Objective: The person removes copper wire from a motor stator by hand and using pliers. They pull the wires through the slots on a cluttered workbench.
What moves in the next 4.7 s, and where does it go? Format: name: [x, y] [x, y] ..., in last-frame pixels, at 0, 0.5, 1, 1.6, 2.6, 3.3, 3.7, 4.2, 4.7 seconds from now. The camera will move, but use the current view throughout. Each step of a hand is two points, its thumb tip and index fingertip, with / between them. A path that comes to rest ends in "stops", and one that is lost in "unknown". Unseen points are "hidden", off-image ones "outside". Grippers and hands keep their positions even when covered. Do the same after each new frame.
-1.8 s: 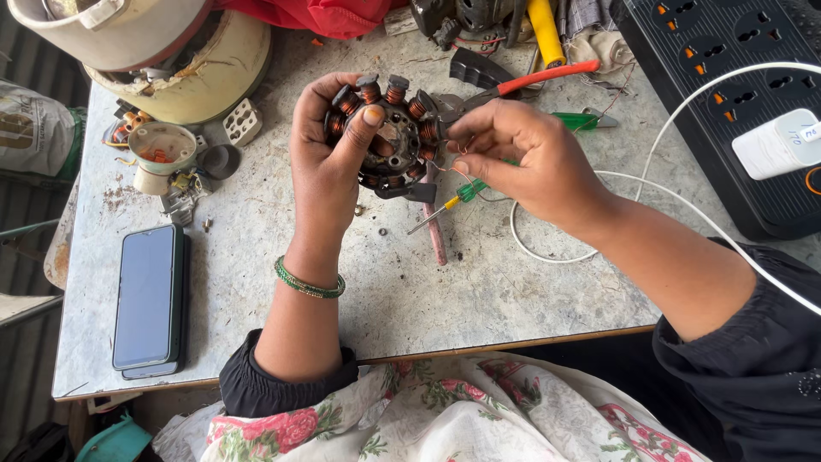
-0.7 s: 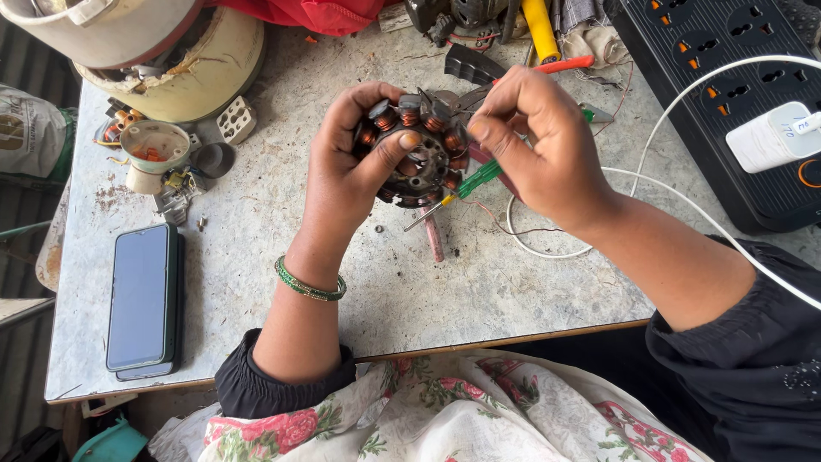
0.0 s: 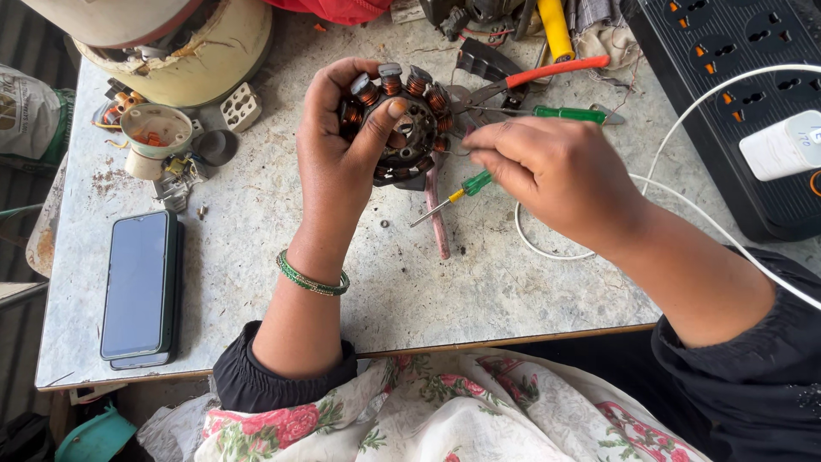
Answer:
motor stator with copper coils: [395, 124] [399, 129] [395, 130] [393, 129] [374, 152] [354, 132] [351, 130] [371, 125] [364, 119]
thin copper wire strand: [462, 153] [462, 151] [446, 189] [450, 190] [440, 208] [405, 197] [456, 133] [441, 109] [429, 162]
left hand: [401, 103]/[375, 70] [405, 106]/[381, 72] [400, 103]/[372, 65] [397, 129]/[369, 81] [374, 107]/[363, 104] [308, 61]/[327, 89] [312, 61]/[326, 84] [312, 60]/[351, 89] [334, 77]/[338, 82]
right hand: [474, 161]/[474, 142] [464, 157]/[472, 147] [459, 203]/[456, 191] [465, 213]/[461, 194] [463, 216]/[451, 215] [446, 236]/[424, 223] [509, 139]/[494, 136] [460, 147]/[448, 98] [441, 190]/[441, 170]

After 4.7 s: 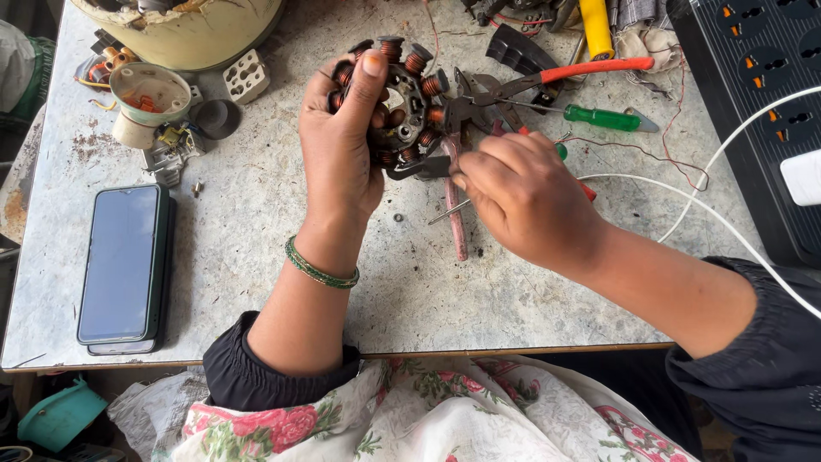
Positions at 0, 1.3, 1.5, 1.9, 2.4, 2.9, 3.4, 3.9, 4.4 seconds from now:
motor stator with copper coils: [393, 108] [369, 98] [379, 107] [310, 76] [387, 107] [393, 104] [406, 121] [397, 107] [394, 105]
thin copper wire strand: [454, 160] [472, 122] [501, 89] [427, 131] [504, 92] [492, 110] [474, 106] [459, 138] [454, 141]
left hand: [369, 59]/[368, 64] [379, 58]/[340, 49] [389, 71]/[356, 54] [266, 32]/[266, 25] [408, 89]/[359, 51] [419, 89]/[369, 60] [411, 80]/[382, 61] [367, 62]/[382, 58] [374, 54]/[368, 51]
right hand: [464, 191]/[467, 170] [517, 144]/[510, 132] [557, 81]/[541, 75] [466, 186]/[448, 150] [558, 72]/[542, 76] [505, 136]/[503, 85] [491, 144]/[494, 129] [477, 148]/[463, 136] [473, 179]/[463, 157]

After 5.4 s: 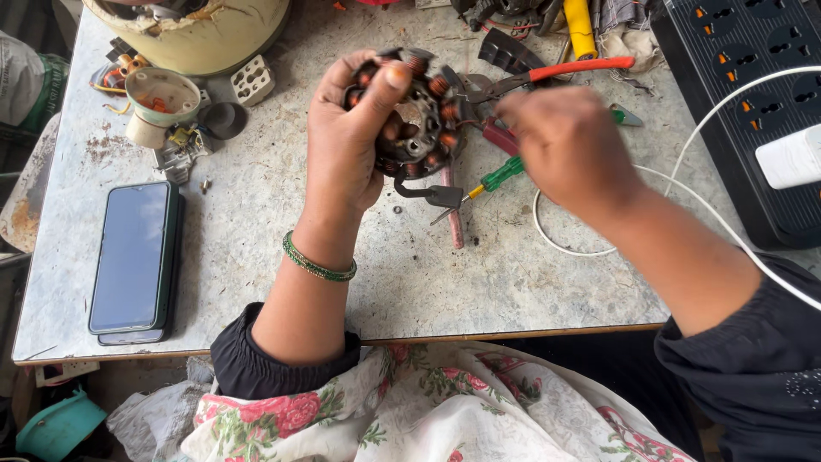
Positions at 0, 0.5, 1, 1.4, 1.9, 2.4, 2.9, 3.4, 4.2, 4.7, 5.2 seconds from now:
motor stator with copper coils: [405, 114] [368, 96] [402, 112] [409, 115] [382, 101] [414, 116] [390, 105] [413, 117] [361, 89] [394, 112] [392, 114]
thin copper wire strand: [488, 109] [491, 143] [465, 122] [470, 113] [451, 141] [492, 127] [481, 136] [508, 92] [482, 95] [460, 117] [448, 121]
left hand: [397, 70]/[388, 66] [366, 59]/[335, 55] [411, 82]/[371, 73] [425, 86]/[385, 73] [356, 53]/[352, 57] [428, 83]/[386, 69] [387, 69]/[361, 60] [423, 92]/[389, 67] [377, 57]/[330, 57] [413, 81]/[362, 73] [370, 70]/[363, 63]
right hand: [517, 112]/[497, 114] [525, 163]/[512, 166] [473, 154]/[460, 121] [494, 134]/[483, 124] [467, 163]/[468, 148] [513, 126]/[514, 125] [491, 148]/[492, 139] [539, 70]/[532, 76] [551, 110]/[538, 68] [478, 148]/[462, 126] [460, 139]/[460, 131]

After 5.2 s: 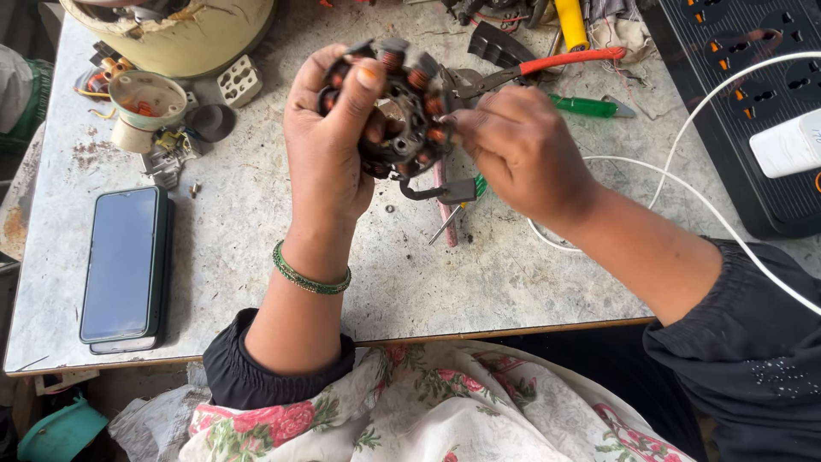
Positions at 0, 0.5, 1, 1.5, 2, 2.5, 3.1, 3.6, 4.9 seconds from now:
motor stator with copper coils: [389, 112] [395, 110] [430, 133] [423, 134] [421, 127] [432, 135] [386, 107] [375, 103] [418, 124]
thin copper wire strand: [444, 118] [441, 112] [523, 147] [537, 141] [533, 149] [543, 141] [470, 176] [448, 166] [480, 96]
left hand: [366, 66]/[358, 60] [371, 67]/[379, 65] [447, 118]/[405, 94] [445, 115]/[404, 98] [428, 91]/[411, 86] [430, 94]/[429, 89] [411, 81]/[361, 67] [346, 63]/[332, 54] [410, 87]/[396, 82]
right hand: [457, 136]/[456, 128] [471, 126]/[456, 108] [517, 148]/[518, 132] [515, 139]/[523, 130] [509, 141]/[508, 130] [528, 145]/[520, 129] [484, 195]/[480, 189] [468, 170]/[458, 179] [506, 115]/[506, 114]

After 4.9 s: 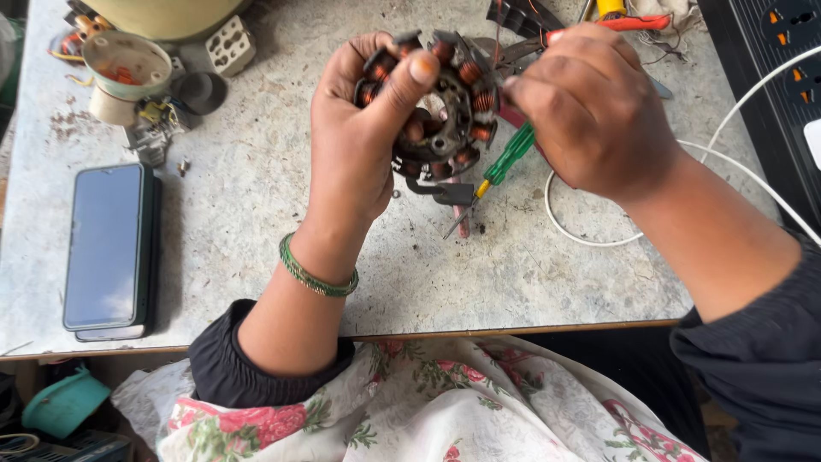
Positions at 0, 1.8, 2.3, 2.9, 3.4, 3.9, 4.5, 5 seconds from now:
motor stator with copper coils: [428, 108] [379, 89] [374, 90] [370, 102] [397, 73] [386, 82] [421, 106] [410, 99]
thin copper wire strand: [498, 74] [499, 90] [477, 132] [477, 111] [472, 123] [450, 110] [490, 99] [485, 88]
left hand: [421, 66]/[405, 59] [349, 33]/[358, 61] [338, 39]/[343, 69] [335, 47]/[343, 67] [399, 24]/[368, 20] [394, 46]/[354, 40] [445, 77]/[404, 47] [400, 50]/[381, 36]
right hand: [526, 98]/[527, 97] [589, 244]/[602, 216] [586, 257]/[604, 227] [571, 274]/[591, 248] [519, 251]/[541, 220] [454, 175]/[446, 121] [519, 101]/[511, 86] [498, 110]/[492, 91]

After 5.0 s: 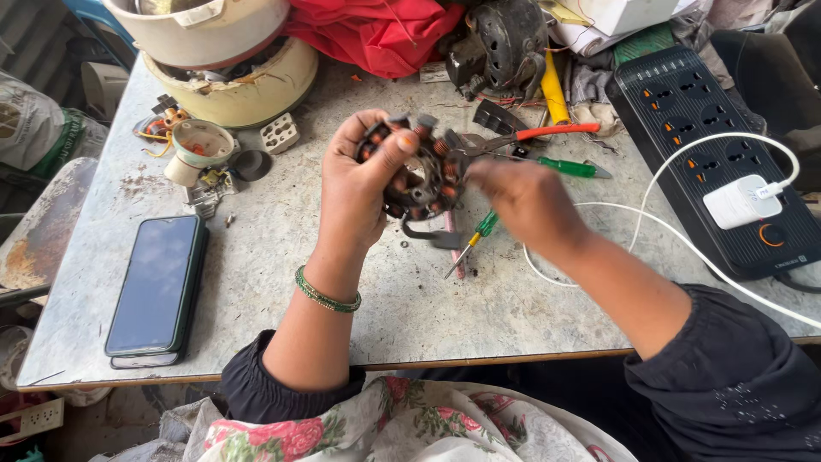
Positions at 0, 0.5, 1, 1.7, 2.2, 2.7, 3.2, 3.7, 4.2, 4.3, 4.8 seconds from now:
motor stator with copper coils: [413, 169] [398, 179] [421, 175] [391, 167] [399, 168] [391, 169] [412, 174] [400, 173] [410, 175] [413, 178] [394, 182]
thin copper wire strand: [467, 167] [487, 175] [477, 155] [437, 209] [472, 165] [485, 162] [474, 150] [444, 162] [471, 127] [466, 153] [473, 186]
left hand: [408, 136]/[394, 127] [414, 156]/[386, 127] [419, 145]/[401, 132] [392, 125]/[371, 124] [397, 132]/[378, 118] [407, 145]/[376, 125] [413, 143]/[389, 134] [383, 133]/[393, 136] [417, 156]/[389, 136] [414, 150]/[393, 134] [406, 153]/[381, 138]
right hand: [478, 183]/[472, 169] [531, 170]/[524, 160] [494, 175]/[482, 140] [459, 228]/[448, 211] [498, 170]/[483, 162] [533, 166]/[519, 163] [489, 169]/[486, 128] [462, 201]/[453, 183] [501, 162]/[497, 150] [494, 169]/[476, 153] [518, 178]/[511, 177]

